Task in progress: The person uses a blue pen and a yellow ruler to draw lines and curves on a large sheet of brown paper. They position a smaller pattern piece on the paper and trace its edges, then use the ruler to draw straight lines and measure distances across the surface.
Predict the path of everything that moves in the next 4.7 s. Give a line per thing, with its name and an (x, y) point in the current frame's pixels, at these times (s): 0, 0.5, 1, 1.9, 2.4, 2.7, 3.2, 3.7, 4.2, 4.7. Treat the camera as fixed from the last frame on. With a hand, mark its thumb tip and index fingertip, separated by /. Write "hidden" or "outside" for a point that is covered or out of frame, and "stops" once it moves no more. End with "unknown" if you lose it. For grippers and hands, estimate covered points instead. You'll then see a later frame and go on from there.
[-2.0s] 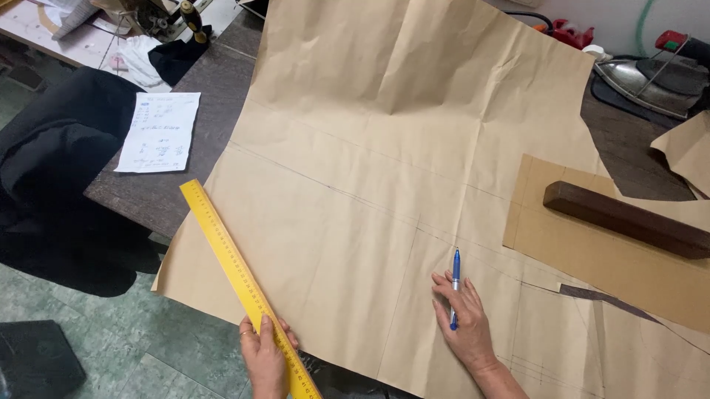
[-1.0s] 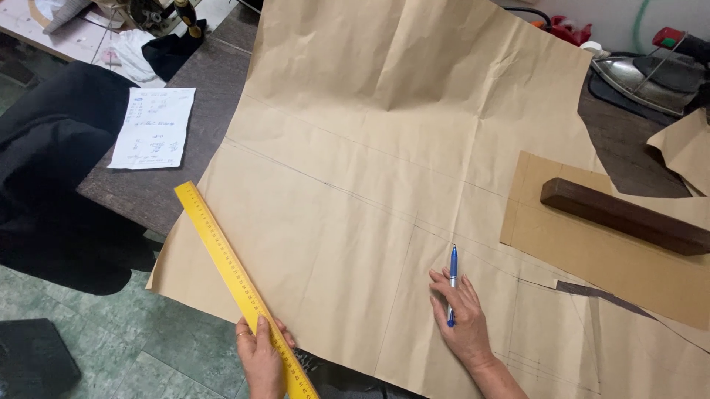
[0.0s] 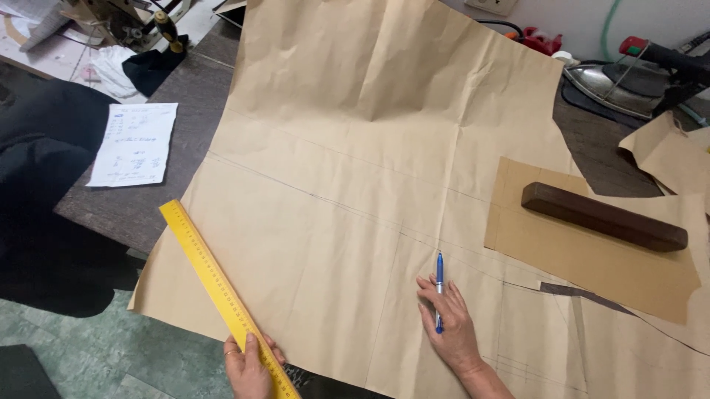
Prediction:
yellow ruler: (231, 307) (232, 303) (236, 293) (336, 225) (378, 314) (369, 333) (371, 325) hidden hidden hidden
blue pen: (439, 292) (441, 291) (443, 292) (484, 293) (603, 360) (611, 388) (661, 394) outside outside outside
left hand: (248, 334)/(249, 336) (249, 334)/(248, 333) (253, 330)/(249, 325) (303, 283)/(302, 269) (345, 308)/(337, 311) (345, 314)/(342, 312) (355, 289)/(355, 279) (624, 303)/(638, 298) (651, 311)/(671, 300) (653, 318)/(684, 303)
right hand: (421, 306)/(417, 295) (422, 305)/(419, 293) (425, 305)/(421, 296) (461, 306)/(461, 290) (589, 355)/(584, 338) (625, 389)/(603, 362) (663, 396)/(656, 383) outside outside outside

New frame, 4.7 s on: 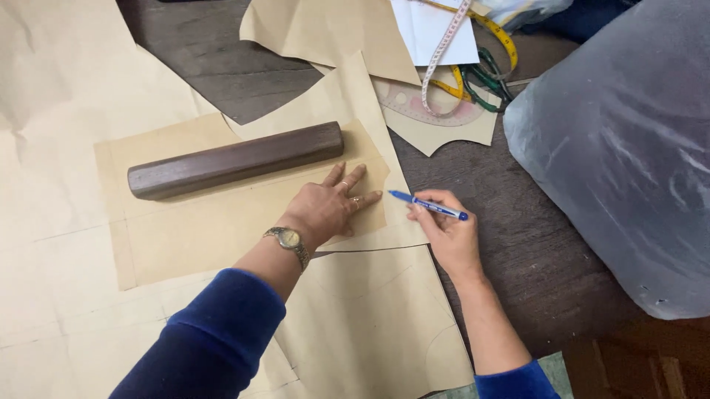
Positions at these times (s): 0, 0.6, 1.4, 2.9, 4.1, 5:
blue pen: (428, 205) (423, 213) (418, 208) (429, 151) (390, 124) (418, 161)
left hand: (348, 235)/(375, 195) (344, 236)/(370, 223) (340, 227)/(368, 220) (348, 245)/(375, 178) (353, 203)/(375, 156) (351, 204)/(374, 161)
right hand: (415, 206)/(415, 195) (410, 214)/(411, 211) (407, 210)/(406, 208) (419, 149)/(415, 150) (381, 125)/(375, 117) (410, 164)/(405, 159)

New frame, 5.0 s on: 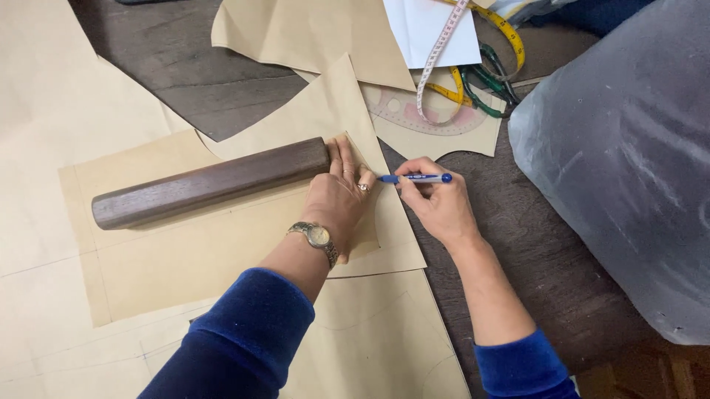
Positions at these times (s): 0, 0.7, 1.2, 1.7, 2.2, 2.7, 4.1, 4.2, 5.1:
blue pen: (414, 178) (435, 210) (421, 259) (420, 265) (422, 263) (422, 264) (421, 258) (423, 260) (372, 283)
left hand: (342, 225)/(366, 177) (339, 260)/(352, 215) (333, 264)/(349, 253) (330, 251)/(351, 253) (334, 249)/(360, 249) (334, 251)/(348, 248) (336, 251)/(356, 247) (335, 252)/(355, 247) (253, 271)/(300, 261)
right hand: (405, 182)/(400, 177) (423, 208)/(416, 200) (408, 256)/(406, 250) (409, 260)/(406, 252) (410, 259)/(408, 252) (409, 261)/(406, 255) (409, 254)/(405, 250) (412, 256)/(409, 250) (361, 278)/(356, 275)

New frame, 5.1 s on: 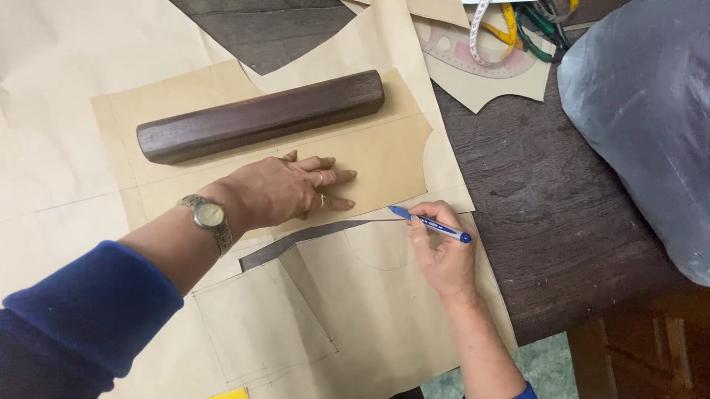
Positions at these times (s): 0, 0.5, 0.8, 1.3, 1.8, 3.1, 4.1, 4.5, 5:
blue pen: (429, 223) (427, 222) (411, 225) (350, 239) (364, 237) (308, 245) (289, 246) (287, 245) (232, 252)
left hand: (301, 214)/(346, 206) (298, 214)/(350, 206) (298, 212)/(350, 204) (302, 215)/(352, 204) (277, 217)/(292, 207) (240, 222)/(288, 217) (180, 234)/(215, 220) (175, 235)/(228, 217) (159, 242)/(234, 219)
right hand: (417, 218)/(412, 215) (415, 217)/(410, 216) (398, 221)/(393, 217) (339, 237)/(332, 233) (353, 231)/(346, 228) (296, 245)/(290, 239) (275, 245)/(270, 241) (274, 245)/(269, 240) (221, 254)/(213, 249)

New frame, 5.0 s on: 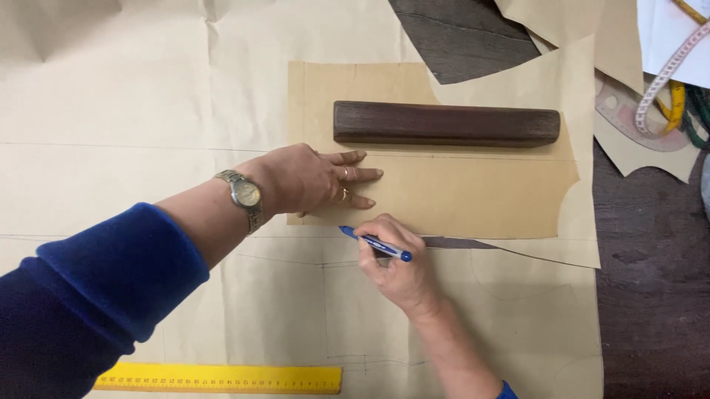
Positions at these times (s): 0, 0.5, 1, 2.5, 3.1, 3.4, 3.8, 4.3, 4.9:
blue pen: (375, 242) (332, 237) (393, 261) (378, 213) (469, 184) (505, 214) (497, 127) (468, 112) (503, 144)
dark wooden block: (446, 124) (446, 124) (446, 124) (446, 124) (446, 124) (446, 124) (447, 124) (448, 126) (482, 154)
left hand: (295, 209)/(364, 208) (290, 210)/(366, 206) (299, 206)/(377, 205) (282, 257)/(289, 234) (232, 347)/(228, 336) (349, 254)/(348, 228) (389, 199)/(353, 166) (427, 198)/(373, 149) (428, 198)/(358, 164)
right hand: (363, 240)/(358, 233) (320, 234)/(313, 230) (375, 253)/(368, 247) (347, 217)/(347, 203) (450, 180)/(437, 159) (481, 203)/(461, 192) (459, 149)/(466, 111) (453, 147)/(443, 103) (488, 176)/(478, 136)

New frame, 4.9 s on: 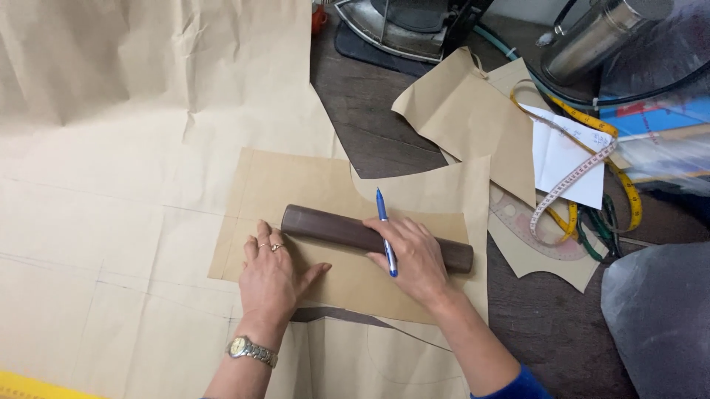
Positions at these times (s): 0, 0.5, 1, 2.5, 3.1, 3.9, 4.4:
blue pen: (386, 233) (406, 159) (277, 132) (311, 135) (335, 138) (365, 143) (377, 145)
left hand: (327, 269)/(274, 232) (278, 209)/(277, 192) (308, 184)/(285, 163) (306, 190)/(297, 167) (329, 190)/(322, 168) (341, 193)/(340, 170) (343, 192)/(340, 169)
right hand: (374, 257)/(364, 223) (392, 153)/(378, 140) (266, 134)/(264, 132) (301, 138)/(299, 140) (324, 141)/(323, 144) (354, 146)/(351, 149) (364, 149)/(362, 153)

